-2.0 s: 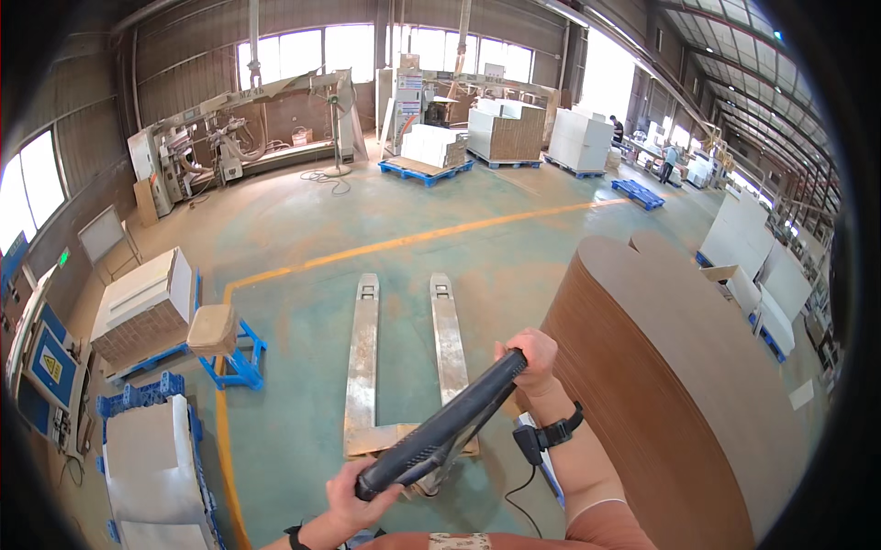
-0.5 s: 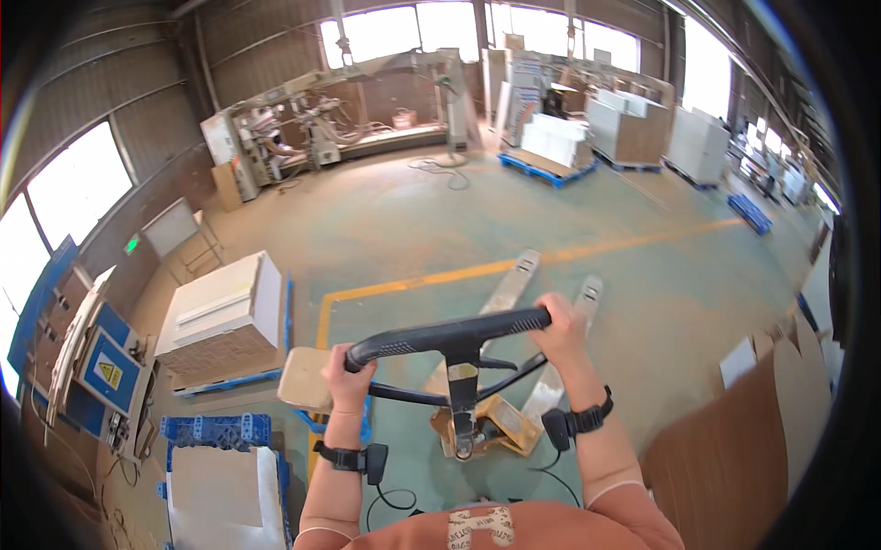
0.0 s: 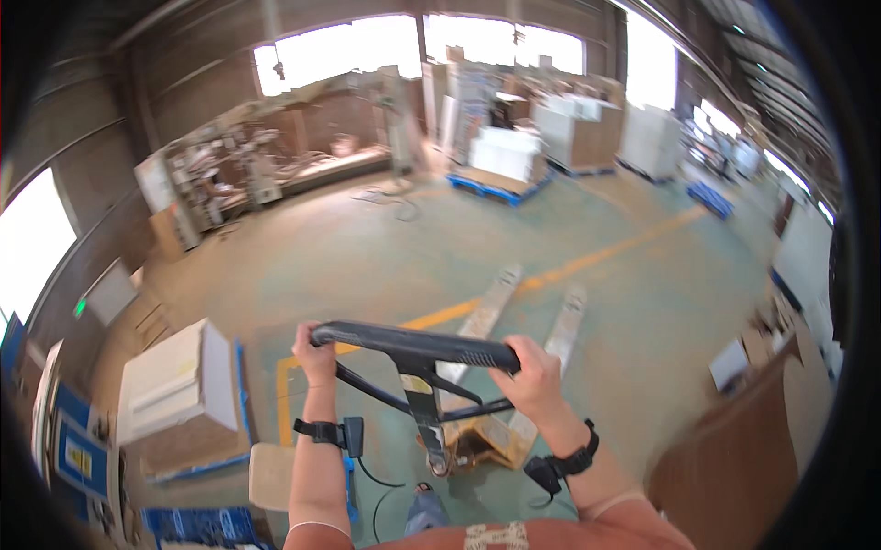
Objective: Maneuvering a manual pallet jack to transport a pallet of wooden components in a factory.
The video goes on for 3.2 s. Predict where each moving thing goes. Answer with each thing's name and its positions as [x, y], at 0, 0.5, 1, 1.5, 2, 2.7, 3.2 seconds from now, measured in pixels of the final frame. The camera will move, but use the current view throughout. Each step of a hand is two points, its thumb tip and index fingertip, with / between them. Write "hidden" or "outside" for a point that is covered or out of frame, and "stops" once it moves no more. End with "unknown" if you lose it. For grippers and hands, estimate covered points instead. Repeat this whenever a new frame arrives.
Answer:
yellow manual pallet jack: [475, 432] [482, 323] [531, 268] [555, 232] [593, 222] [624, 210] [636, 198]
left hand: [326, 332]/[321, 330] [423, 243]/[413, 244] [488, 205]/[482, 204] [573, 192]/[567, 188] [624, 187]/[618, 182] [643, 181]/[639, 178] [642, 173]/[638, 170]
right hand: [496, 363]/[507, 346] [535, 286]/[543, 272] [572, 241]/[578, 230] [635, 231]/[640, 222] [680, 222]/[685, 215] [696, 201]/[700, 198] [688, 188]/[691, 184]

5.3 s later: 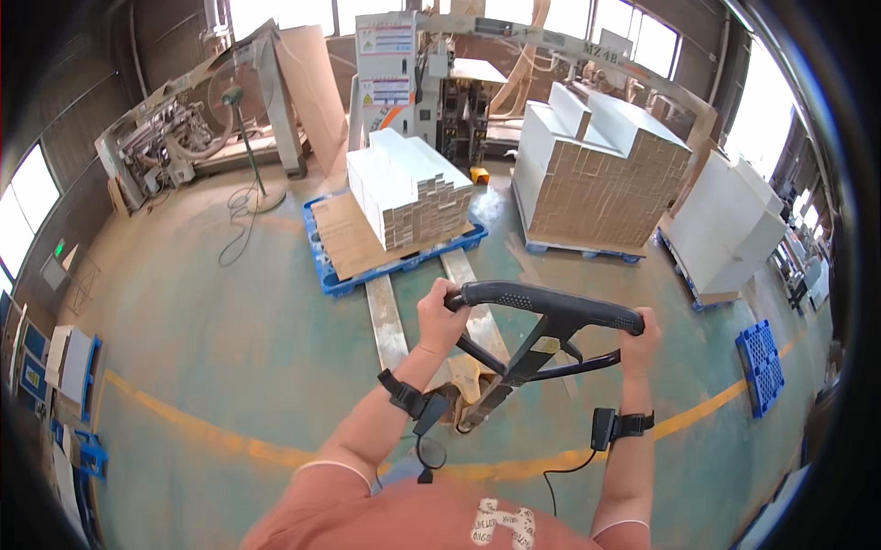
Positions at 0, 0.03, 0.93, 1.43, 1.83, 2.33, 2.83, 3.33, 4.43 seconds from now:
yellow manual pallet jack: [463, 374] [462, 371] [483, 392] [494, 450] [489, 473] [526, 487] [538, 502] [544, 510] [530, 494]
left hand: [468, 296]/[454, 293] [466, 296]/[452, 294] [441, 327]/[427, 334] [461, 515]/[449, 518] outside outside outside outside [340, 457]/[342, 467]
right hand: [625, 319]/[635, 313] [624, 321]/[634, 314] [614, 341]/[625, 331] [608, 515]/[620, 488] outside/[565, 546] outside outside outside outside/[512, 549]

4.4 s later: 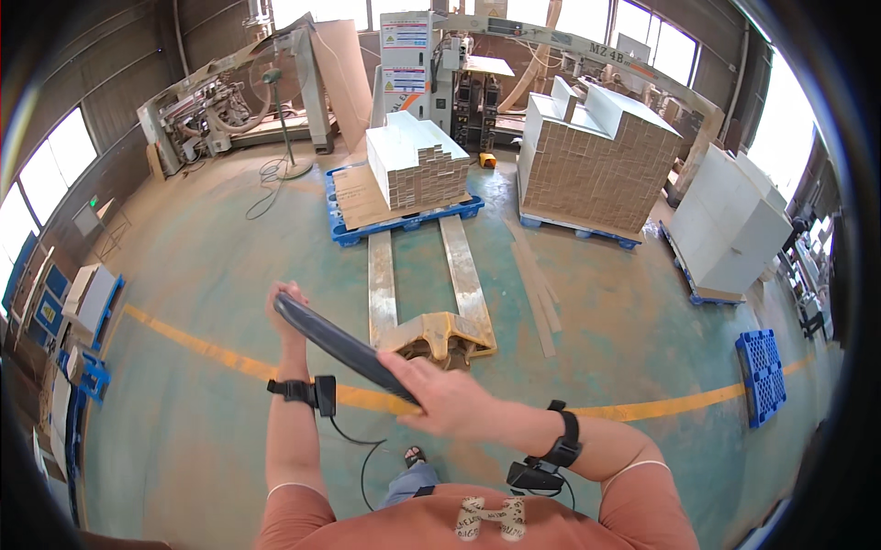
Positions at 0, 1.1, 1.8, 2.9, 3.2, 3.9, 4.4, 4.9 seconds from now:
yellow manual pallet jack: [438, 338] [451, 264] [477, 246] [472, 255] [470, 246] [471, 264] [453, 282] [453, 275]
left hand: [296, 285]/[295, 296] [455, 186]/[446, 182] [446, 187]/[439, 185] [464, 194]/[449, 182] [448, 180]/[430, 179] [501, 347]/[479, 340] [491, 390]/[469, 388] [488, 412]/[469, 417]
right hand: [406, 417]/[394, 355] [577, 219]/[580, 206] [555, 175]/[554, 166] [491, 188]/[497, 181] [474, 179]/[478, 174] [529, 340]/[530, 326] [516, 390]/[514, 379] [515, 416]/[512, 407]

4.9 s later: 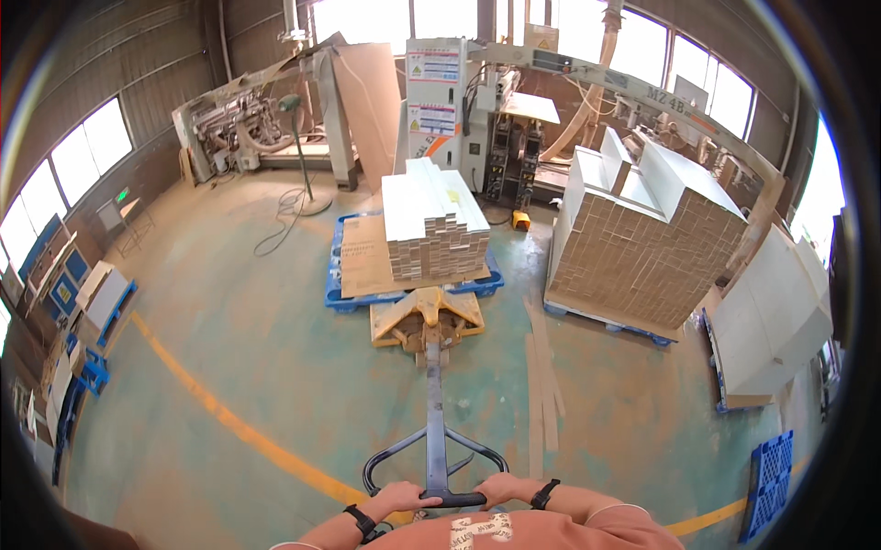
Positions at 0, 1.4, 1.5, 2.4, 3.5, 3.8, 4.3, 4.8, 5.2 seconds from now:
yellow manual pallet jack: [429, 316] [440, 322] [441, 323] [435, 323] [412, 332] [406, 335] [414, 328] [407, 333] [405, 332]
left hand: [440, 503]/[416, 502] [432, 492]/[415, 493] [432, 486]/[416, 488] [452, 478]/[452, 460] outside outside outside outside outside
right hand: [482, 513]/[481, 500] [476, 510]/[473, 497] [477, 505]/[475, 492] [479, 426]/[484, 410] [495, 505]/[503, 487] [493, 468]/[501, 448] [498, 513]/[503, 496] [481, 455]/[489, 434] [485, 493]/[491, 473]

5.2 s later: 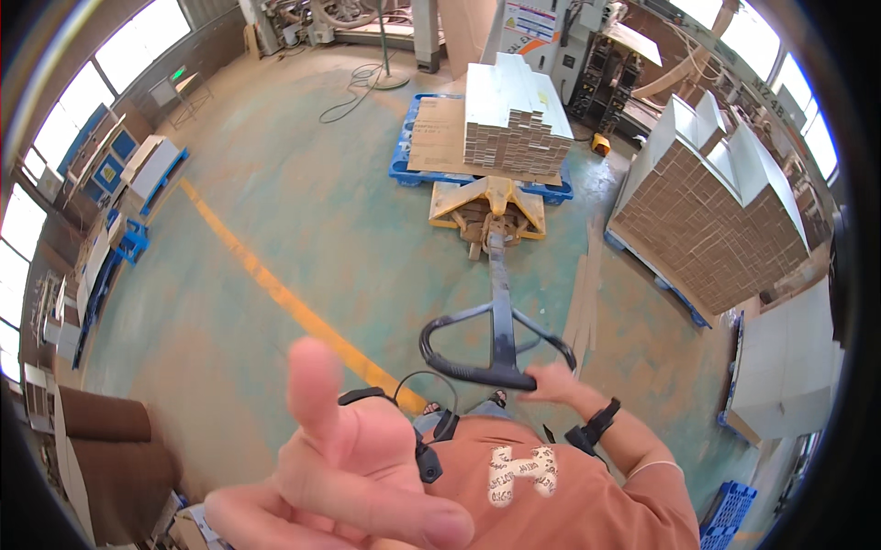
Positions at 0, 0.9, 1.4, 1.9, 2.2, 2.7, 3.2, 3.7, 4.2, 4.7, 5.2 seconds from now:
yellow manual pallet jack: [493, 209] [524, 209] [512, 209] [512, 203] [520, 212] [512, 201] [509, 206] [522, 209] stops
left hand: [417, 547]/outside [485, 281]/[468, 287] [466, 380]/[444, 383] [471, 357]/[447, 361] [465, 370]/[446, 371] [465, 383]/[443, 384] [479, 312]/[457, 318] [474, 344]/[452, 348] [459, 381]/[441, 381] [469, 342]/[445, 346] [479, 319]/[456, 327]
right hand: [524, 399]/[533, 380] [539, 324]/[550, 309] [503, 414]/[507, 399] [508, 399]/[513, 381] [506, 410]/[507, 389] [502, 417]/[504, 400] [520, 368]/[526, 350] [513, 391]/[514, 372] [493, 418]/[497, 403] [506, 390]/[509, 372] [518, 373]/[522, 358]

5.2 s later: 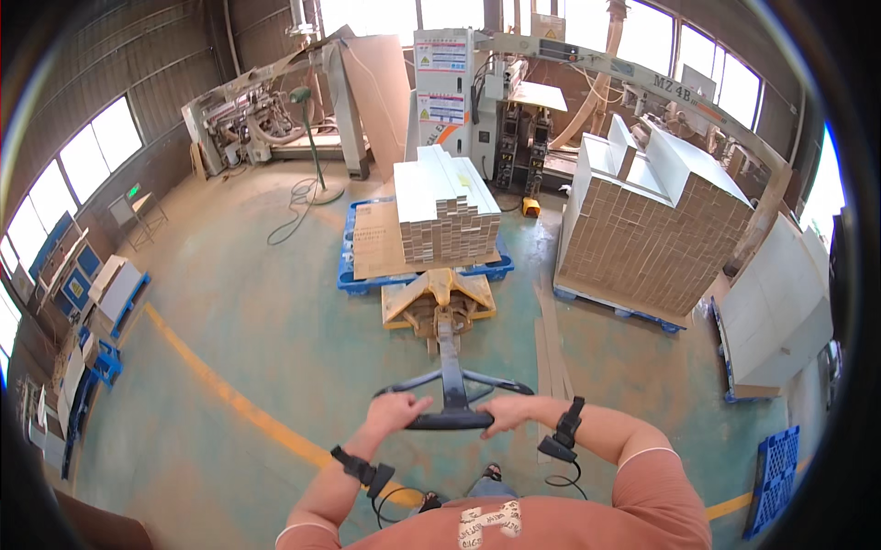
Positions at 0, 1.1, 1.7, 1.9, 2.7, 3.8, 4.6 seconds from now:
yellow manual pallet jack: [440, 300] [423, 303] [416, 301] [398, 316] [342, 328] [273, 321] [233, 319]
blue pallet loaded with white wooden strips: [429, 225] [429, 225] [429, 225] [429, 225] [312, 261] [255, 251] [226, 251]
left hand: [430, 407]/[413, 419] [446, 458]/[424, 469] [446, 466]/[428, 474] [424, 447]/[422, 447] [225, 515]/[228, 518] [110, 455]/[111, 459] [123, 454]/[127, 457]
right hand: [483, 443]/[484, 429] [489, 485]/[490, 471] [490, 493]/[495, 479] [487, 483]/[496, 467] [355, 445]/[374, 446] [272, 382]/[280, 388] [231, 370]/[235, 375]

